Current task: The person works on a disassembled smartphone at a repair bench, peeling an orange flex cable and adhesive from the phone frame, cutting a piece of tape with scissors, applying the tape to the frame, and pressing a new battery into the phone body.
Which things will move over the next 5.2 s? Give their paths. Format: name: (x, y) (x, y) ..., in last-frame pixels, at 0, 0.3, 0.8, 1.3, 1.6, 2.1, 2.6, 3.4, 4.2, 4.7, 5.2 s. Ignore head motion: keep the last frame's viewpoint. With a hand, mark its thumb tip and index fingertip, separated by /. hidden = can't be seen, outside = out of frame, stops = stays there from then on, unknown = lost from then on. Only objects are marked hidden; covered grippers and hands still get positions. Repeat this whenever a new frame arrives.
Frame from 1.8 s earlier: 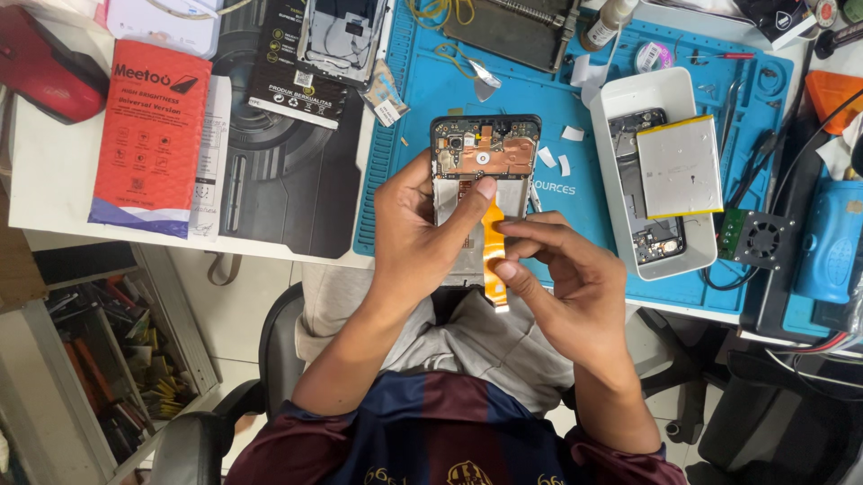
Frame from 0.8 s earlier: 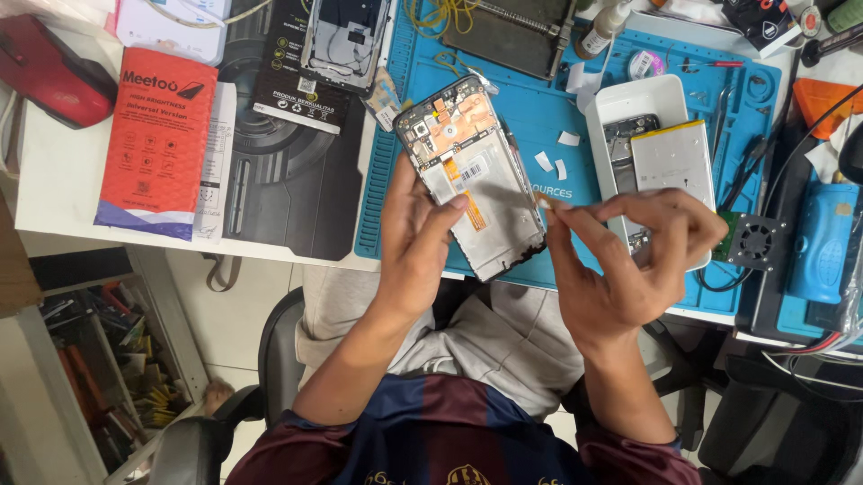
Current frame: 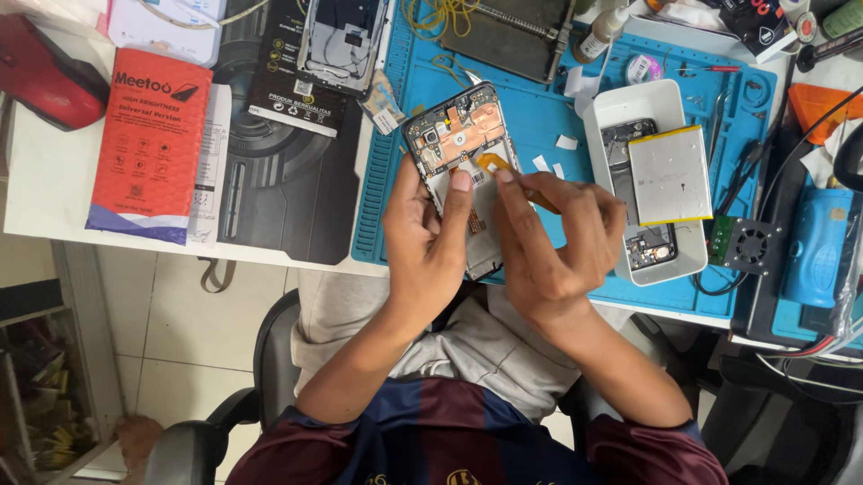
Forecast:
disassembled smartphone frame: (471, 175) (558, 143) (624, 122) (619, 115) (618, 118) (601, 125) (590, 142) (585, 160) (584, 176) stops
orange flex cable: (526, 189) (601, 154) (653, 116) (646, 122) (644, 126) (633, 135) (619, 159) (607, 184) (601, 209) stops
left hand: (463, 177)/(461, 149) (561, 136)/(551, 110) (633, 108)/(625, 80) (625, 99)/(615, 73) (626, 103)/(615, 77) (610, 109)/(599, 81) (607, 129)/(600, 103) (596, 146)/(593, 121) (600, 154)/(593, 131) (599, 151)/(592, 129) (593, 150)/(590, 131)
right hand: (503, 192)/(504, 169) (575, 162)/(587, 136) (661, 147)/(679, 120) (642, 165)/(664, 141) (633, 165)/(661, 152) (625, 169)/(659, 158) (615, 186)/(649, 175) (598, 215)/(625, 210) (581, 264)/(613, 256) (599, 292)/(655, 245) (591, 262)/(625, 231)

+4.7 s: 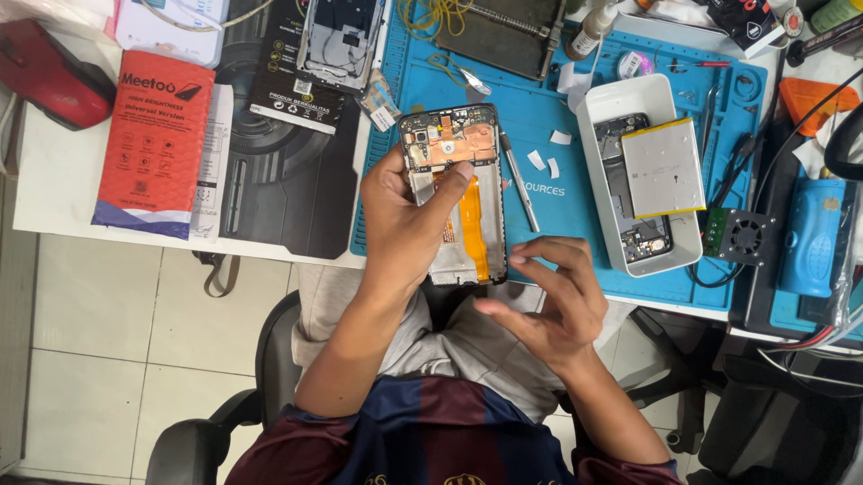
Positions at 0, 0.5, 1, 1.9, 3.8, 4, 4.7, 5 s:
disassembled smartphone frame: (456, 191) (455, 190) (460, 182) (522, 188) (201, 340) (171, 381) (58, 412) (34, 412)
orange flex cable: (472, 226) (471, 223) (477, 191) (534, 202) (213, 333) (180, 373) (70, 401) (53, 402)
small black circuit board: hidden hidden hidden hidden hidden hidden (237, 344) (193, 370)
left hand: (466, 168)/(461, 147) (464, 167)/(461, 148) (448, 187)/(427, 124) (490, 223)/(504, 137) (210, 416)/(136, 269) (195, 458)/(106, 310) (185, 448)/outside (173, 440)/outside
right hand: (473, 303)/(516, 258) (475, 274)/(494, 244) (516, 306)/(546, 229) (657, 260)/(647, 236) unknown

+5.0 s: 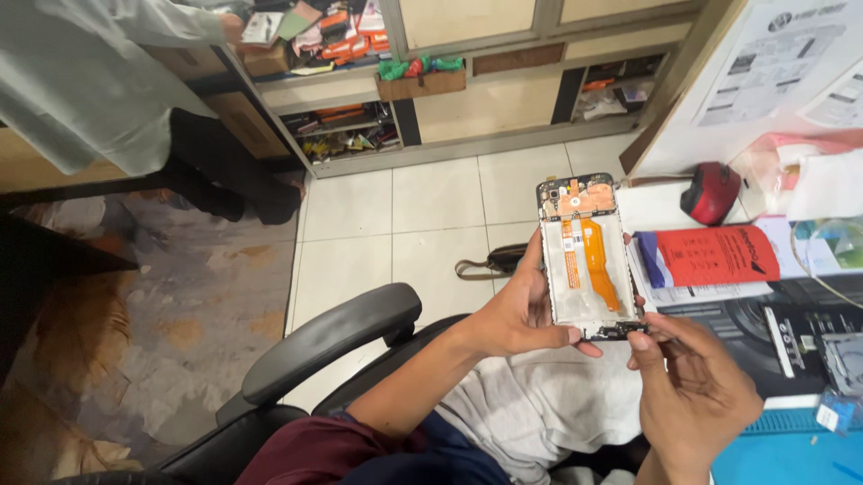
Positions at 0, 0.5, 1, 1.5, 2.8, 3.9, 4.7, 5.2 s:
disassembled smartphone frame: (588, 257) (553, 234) (550, 228) (551, 232) (564, 244) (770, 404) outside outside
orange flex cable: (597, 265) (564, 241) (563, 238) (565, 245) (573, 258) (763, 438) outside outside
small black circuit board: (618, 330) (590, 303) (587, 295) (587, 306) (577, 318) outside outside outside
left hand: (576, 330)/(558, 211) (555, 309)/(523, 188) (560, 305)/(518, 186) (561, 310)/(518, 188) (556, 315)/(531, 193) outside/(802, 424) outside outside
right hand: (640, 333)/(658, 317) (607, 303)/(623, 283) (599, 293)/(614, 276) (611, 307)/(614, 291) (597, 322)/(592, 310) outside outside outside

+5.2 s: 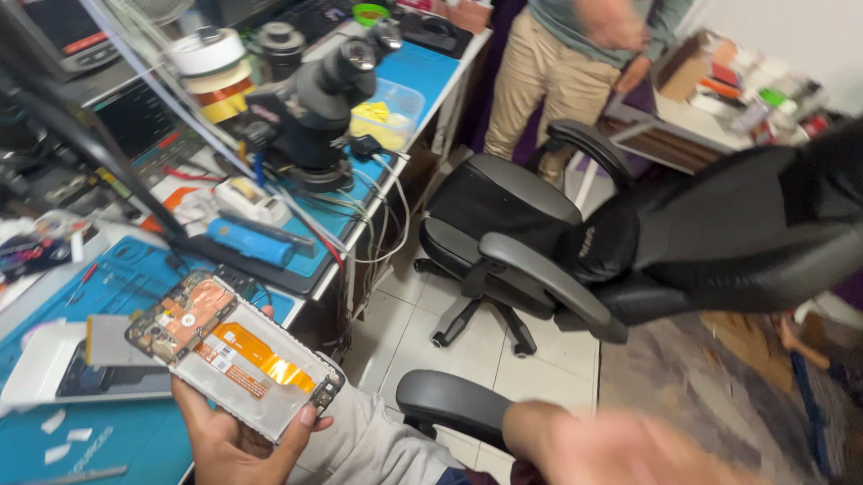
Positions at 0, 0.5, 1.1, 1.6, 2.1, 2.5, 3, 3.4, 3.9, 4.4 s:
disassembled smartphone frame: (235, 357) (87, 360) outside outside outside outside outside (3, 417) (3, 418) (8, 421)
orange flex cable: (266, 358) (126, 356) (17, 416) (1, 418) (13, 416) (16, 416) (28, 418) (44, 421) (43, 424) (49, 426)
small black circuit board: (325, 392) (207, 386) (109, 428) (79, 441) (80, 445) (78, 446) (79, 448) (92, 455) (90, 457) (102, 458)
left hand: (307, 405)/(196, 326) (200, 409)/(57, 350) (83, 457)/outside (43, 474)/outside (46, 476)/outside (51, 473)/outside (80, 466)/outside (95, 476)/outside (95, 473)/outside (96, 476)/outside

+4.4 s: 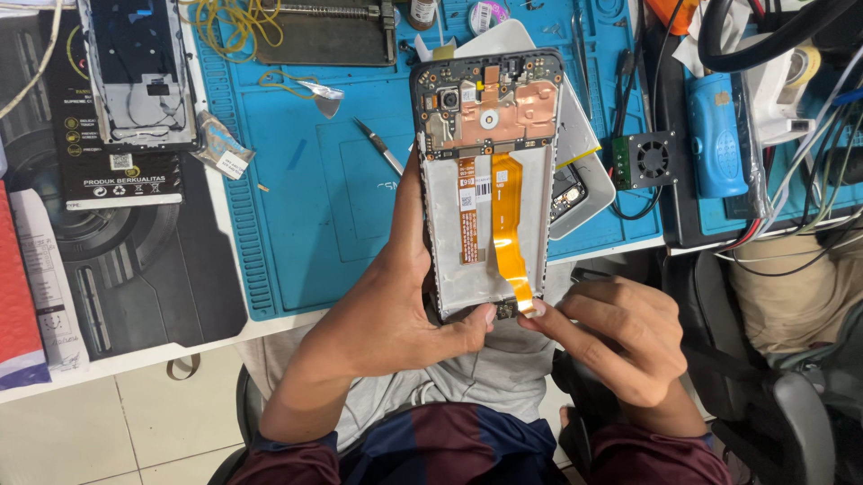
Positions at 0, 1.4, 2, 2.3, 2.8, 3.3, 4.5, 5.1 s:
disassembled smartphone frame: (487, 185) (514, 166) (534, 176) (516, 161) (498, 150) (501, 149) (483, 159) (501, 159)
orange flex cable: (507, 232) (520, 213) (535, 228) (530, 208) (517, 195) (524, 194) (507, 187) (519, 200)
small black circuit board: (508, 309) (507, 296) (512, 297) (515, 294) (519, 286) (523, 282) stops
left hand: (489, 316)/(420, 148) (494, 301)/(413, 129) (499, 310)/(440, 174) (487, 318)/(450, 182) (488, 299)/(441, 159) (497, 290)/(443, 158) (502, 280)/(443, 159) (505, 284)/(454, 170)
right hand: (529, 324)/(537, 302) (514, 311)/(555, 250) (532, 302)/(532, 269) (543, 293)/(545, 267) (544, 294)/(531, 270) (538, 285)/(535, 277) (537, 277)/(525, 266) (535, 275)/(523, 264)

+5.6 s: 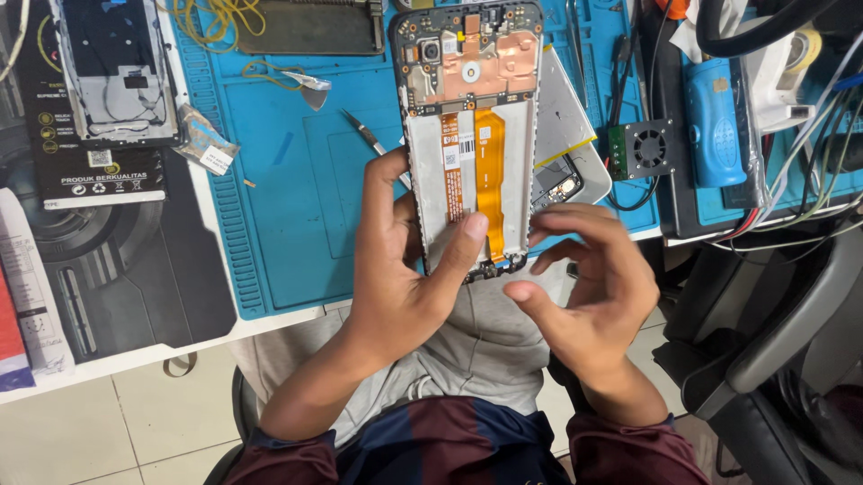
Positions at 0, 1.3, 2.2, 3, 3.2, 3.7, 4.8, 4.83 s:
disassembled smartphone frame: (471, 144) (465, 137) (460, 132) (458, 132) (457, 132) (453, 128) (413, 157) (411, 158)
orange flex cable: (489, 183) (482, 172) (477, 169) (476, 168) (476, 168) (474, 164) (441, 193) (440, 193)
small black circuit board: (495, 268) (485, 253) (483, 250) (481, 250) (480, 250) (482, 243) (451, 261) (450, 262)
left hand: (478, 223)/(434, 158) (478, 204)/(434, 150) (472, 202)/(421, 145) (470, 199)/(419, 143) (470, 199)/(418, 144) (472, 195)/(419, 140) (428, 169)/(398, 138) (426, 168)/(400, 138)
right hand: (510, 280)/(540, 231) (505, 255)/(494, 244) (497, 250)/(501, 219) (495, 249)/(499, 221) (495, 250)/(501, 218) (492, 243)/(512, 225) (481, 250)/(468, 245) (476, 250)/(466, 245)

